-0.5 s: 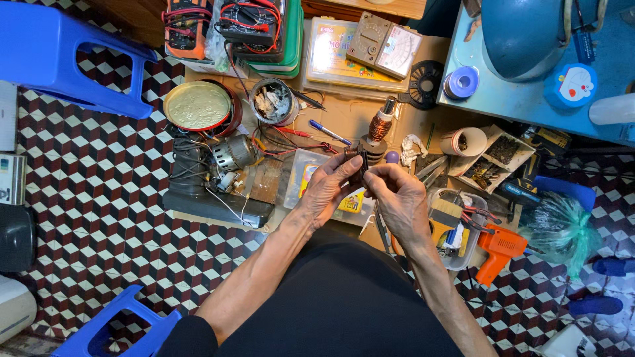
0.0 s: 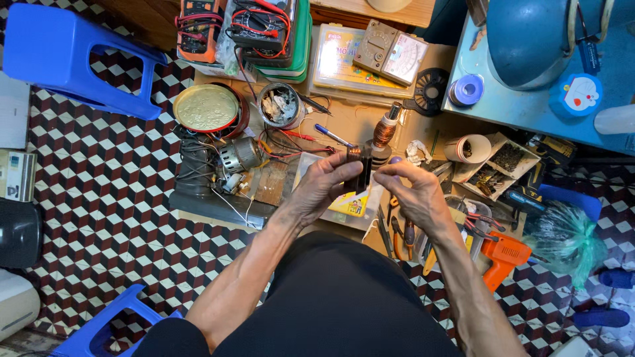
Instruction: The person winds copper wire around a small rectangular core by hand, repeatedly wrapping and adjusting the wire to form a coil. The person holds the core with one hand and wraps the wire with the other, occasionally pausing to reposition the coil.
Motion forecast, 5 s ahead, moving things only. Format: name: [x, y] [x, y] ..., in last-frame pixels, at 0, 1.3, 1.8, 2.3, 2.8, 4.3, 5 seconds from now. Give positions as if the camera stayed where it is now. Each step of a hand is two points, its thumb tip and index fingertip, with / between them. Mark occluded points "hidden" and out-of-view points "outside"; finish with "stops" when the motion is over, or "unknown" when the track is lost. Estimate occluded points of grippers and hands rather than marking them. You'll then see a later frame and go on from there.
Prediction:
small rectangular coil core with copper winding: [357, 168] [358, 179] [364, 188] [366, 218] [349, 214] [346, 200] [336, 194]
left hand: [356, 167]/[367, 159] [354, 163]/[359, 162] [370, 172]/[373, 169] [368, 219]/[370, 210] [358, 217]/[360, 204] [351, 210]/[351, 177] [367, 125]/[404, 137]
right hand: [378, 179]/[375, 174] [369, 199]/[368, 191] [370, 208]/[370, 198] [356, 238]/[359, 232] [353, 233]/[350, 216] [407, 216]/[413, 203] [435, 245]/[468, 188]

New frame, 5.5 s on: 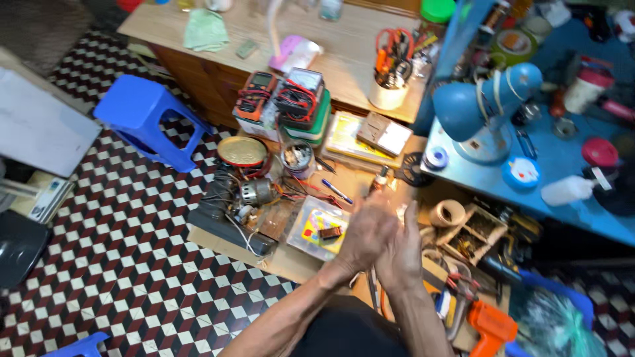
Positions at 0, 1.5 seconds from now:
left hand: [392, 203]/[396, 195] outside
right hand: [419, 205]/[379, 196] outside

